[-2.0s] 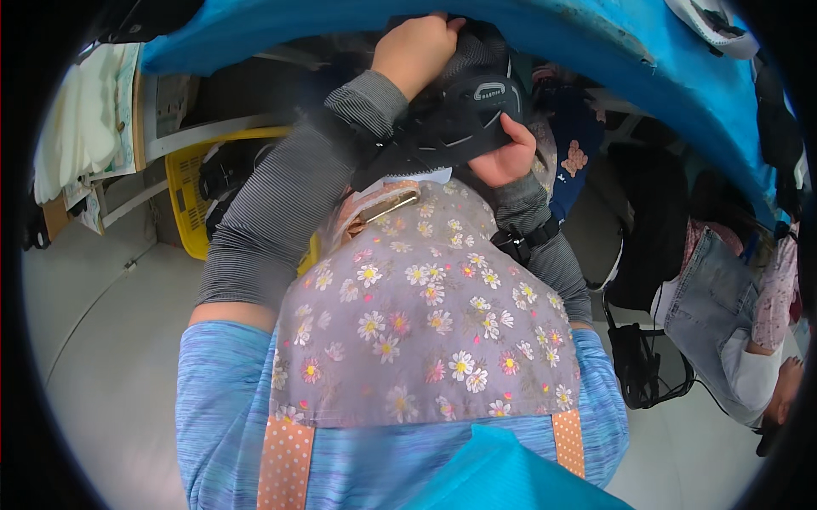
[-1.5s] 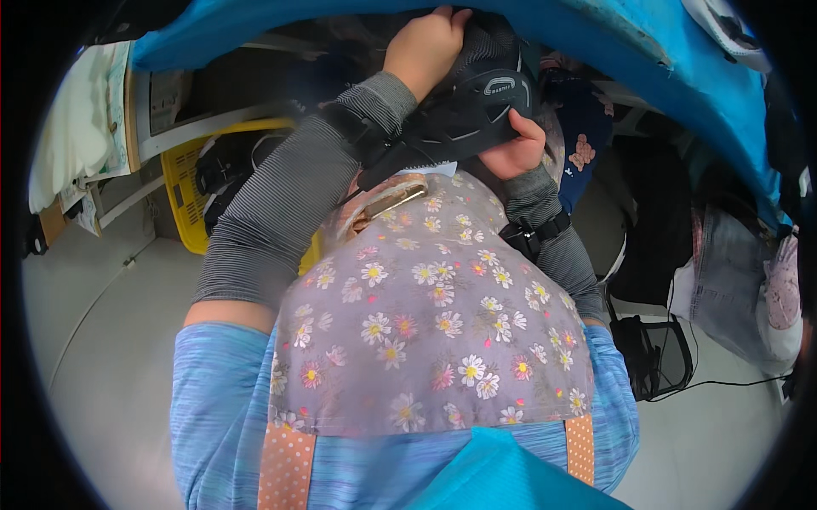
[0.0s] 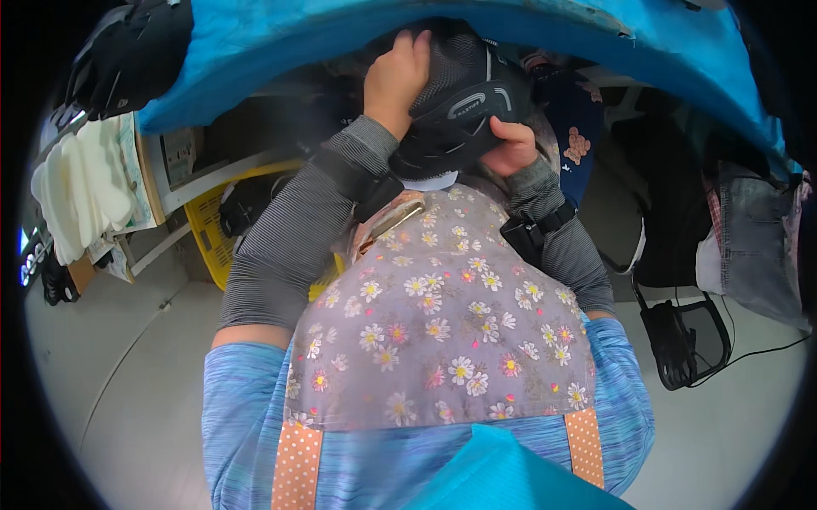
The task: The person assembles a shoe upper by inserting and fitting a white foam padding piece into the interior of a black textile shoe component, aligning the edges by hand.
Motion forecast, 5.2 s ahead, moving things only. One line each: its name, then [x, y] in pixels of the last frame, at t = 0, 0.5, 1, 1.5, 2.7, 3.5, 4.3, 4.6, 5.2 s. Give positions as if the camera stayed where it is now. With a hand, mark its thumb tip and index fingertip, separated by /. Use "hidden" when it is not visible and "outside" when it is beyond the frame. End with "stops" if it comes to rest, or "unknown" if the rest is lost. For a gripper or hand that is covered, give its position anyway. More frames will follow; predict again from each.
black textile shoe upper: [457, 99] [454, 95] [453, 97] [458, 98] [467, 105] [755, 199] [578, 212] [577, 194] [538, 198]
left hand: [427, 38]/[413, 47] [419, 32]/[406, 43] [413, 36]/[404, 43] [415, 29]/[407, 42] outside/[371, 13] [594, 60]/[520, 51] [602, 63]/[557, 51] [552, 72]/[503, 73] [582, 60]/[556, 33]
right hand: [497, 117]/[467, 103] [497, 112]/[463, 100] [488, 120]/[458, 107] [501, 115]/[464, 101] [625, 156]/[524, 74] unknown

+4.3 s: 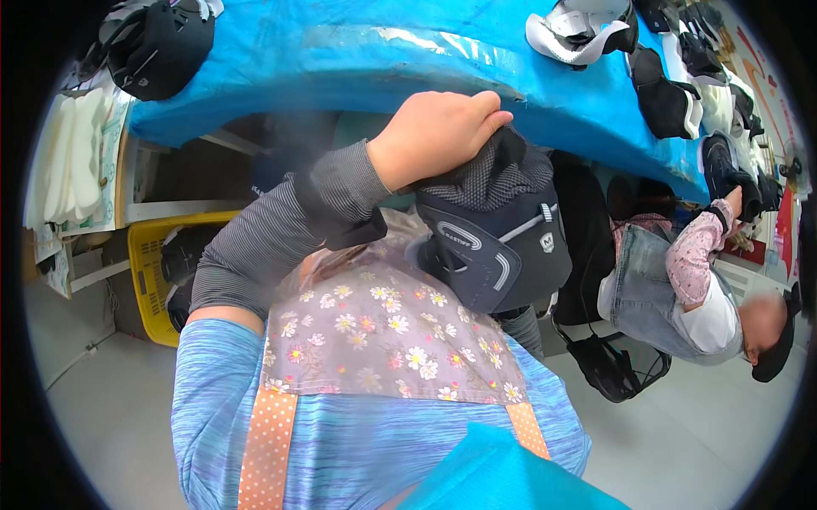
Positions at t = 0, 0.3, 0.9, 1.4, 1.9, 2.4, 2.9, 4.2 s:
black textile shoe upper: [493, 223] [491, 212] [463, 217] [449, 228] [442, 223] [444, 225] [453, 232] [470, 217]
left hand: [505, 119]/[477, 115] [473, 127]/[440, 132] [492, 118]/[477, 104] [461, 151]/[444, 148] [474, 126]/[459, 118] [476, 134]/[457, 128] [498, 132]/[478, 123] [447, 229]/[461, 189]

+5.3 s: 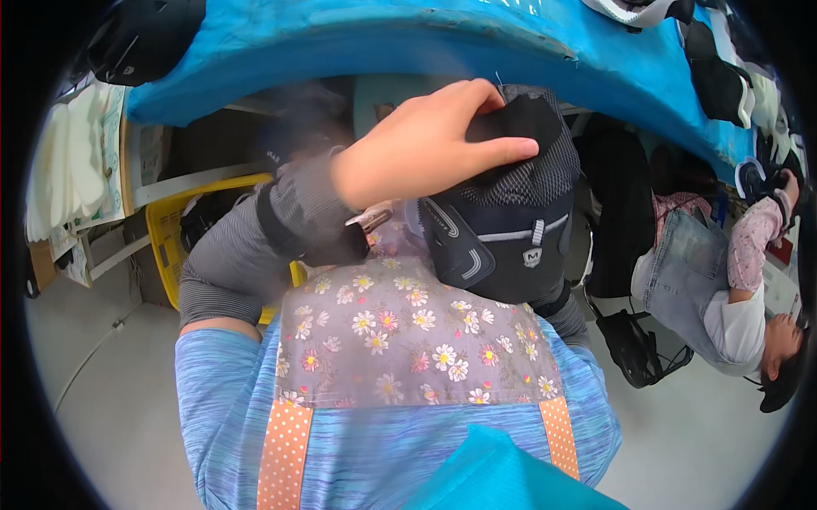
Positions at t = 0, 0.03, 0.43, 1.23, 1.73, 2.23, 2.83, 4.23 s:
black textile shoe upper: [504, 204] [503, 202] [498, 203] [507, 194] [500, 193] [482, 188] [490, 187] [483, 196]
left hand: [500, 135]/[488, 92] [506, 131]/[489, 97] [500, 134]/[477, 113] [483, 250]/[485, 191] [480, 260]/[462, 221] [447, 256]/[436, 199] [467, 269]/[429, 205] [474, 129]/[482, 134]

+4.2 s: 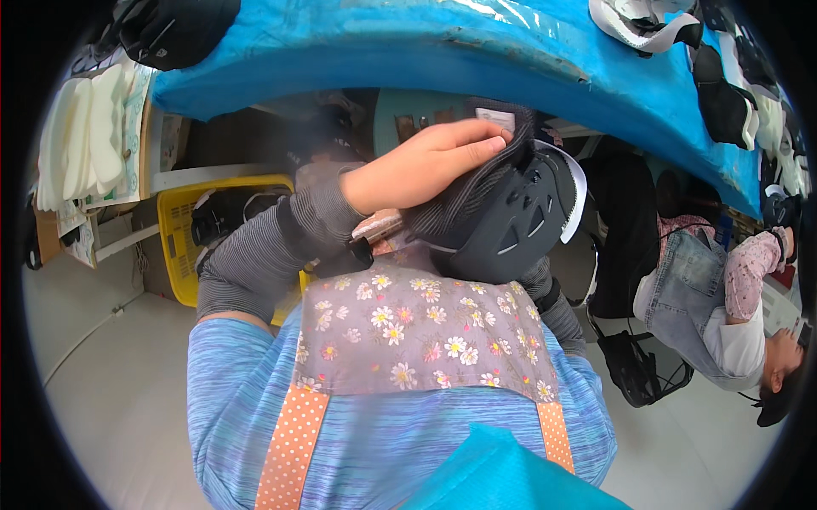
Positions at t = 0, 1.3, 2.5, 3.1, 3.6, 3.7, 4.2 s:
left hand: [496, 143]/[502, 149] [434, 128]/[453, 123] [516, 133]/[495, 121] [516, 147]/[489, 134] [524, 149]/[508, 131] [524, 148]/[513, 136] [525, 164]/[519, 142]

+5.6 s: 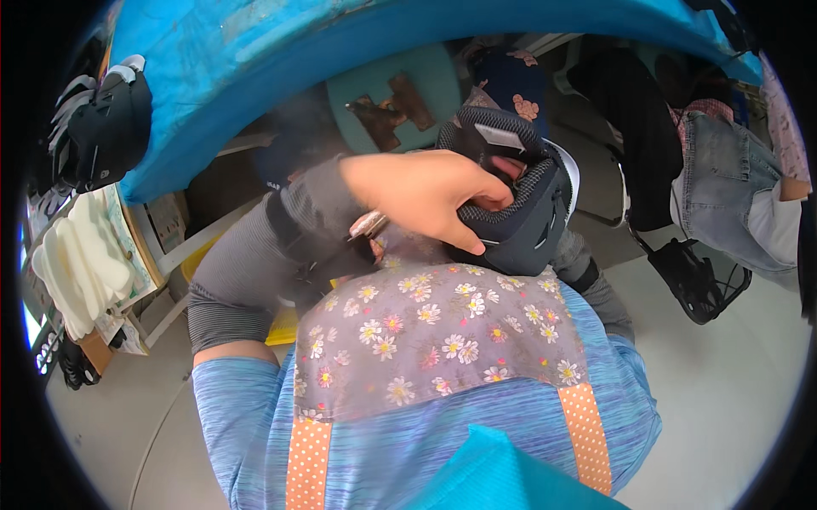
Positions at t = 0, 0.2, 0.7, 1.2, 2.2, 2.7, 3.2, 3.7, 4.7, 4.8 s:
black textile shoe upper: [513, 194] [515, 199] [480, 99] [461, 52] [510, 111] [506, 123] [519, 133] stops
left hand: [476, 247]/[496, 211] [474, 244]/[495, 203] [429, 105]/[438, 75] [345, 59]/[379, 28] [447, 93]/[470, 77] [427, 100]/[458, 107] [481, 108]/[470, 91] [490, 101]/[480, 91] [481, 102]/[468, 93] [481, 102]/[469, 93]
right hand: [492, 200]/[478, 160] [494, 199]/[482, 160] [546, 158]/[543, 140] [540, 47]/[554, 54] [517, 134]/[515, 133] [487, 155]/[492, 146] [484, 138]/[490, 122] [477, 148]/[483, 149] [487, 137]/[492, 142] [484, 139]/[490, 143]

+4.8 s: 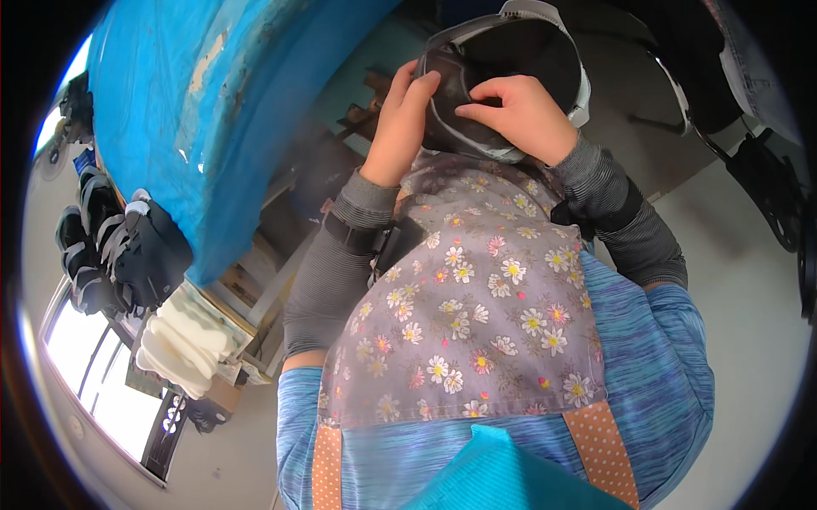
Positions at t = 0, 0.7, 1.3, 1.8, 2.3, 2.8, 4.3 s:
black textile shoe upper: [498, 79] [509, 91] [502, 95] [507, 92] [507, 73] [469, 165] [428, 192]
left hand: [433, 73]/[428, 63] [450, 75]/[447, 68] [446, 70]/[444, 67] [451, 68]/[444, 71] [458, 75]/[437, 38] [387, 132]/[386, 88] [360, 198]/[357, 133]
right hand: [463, 108]/[478, 106] [459, 117]/[462, 110] [475, 122]/[474, 112] [472, 126]/[471, 114] [460, 97]/[478, 101] [426, 176]/[379, 163] [413, 187]/[412, 156]

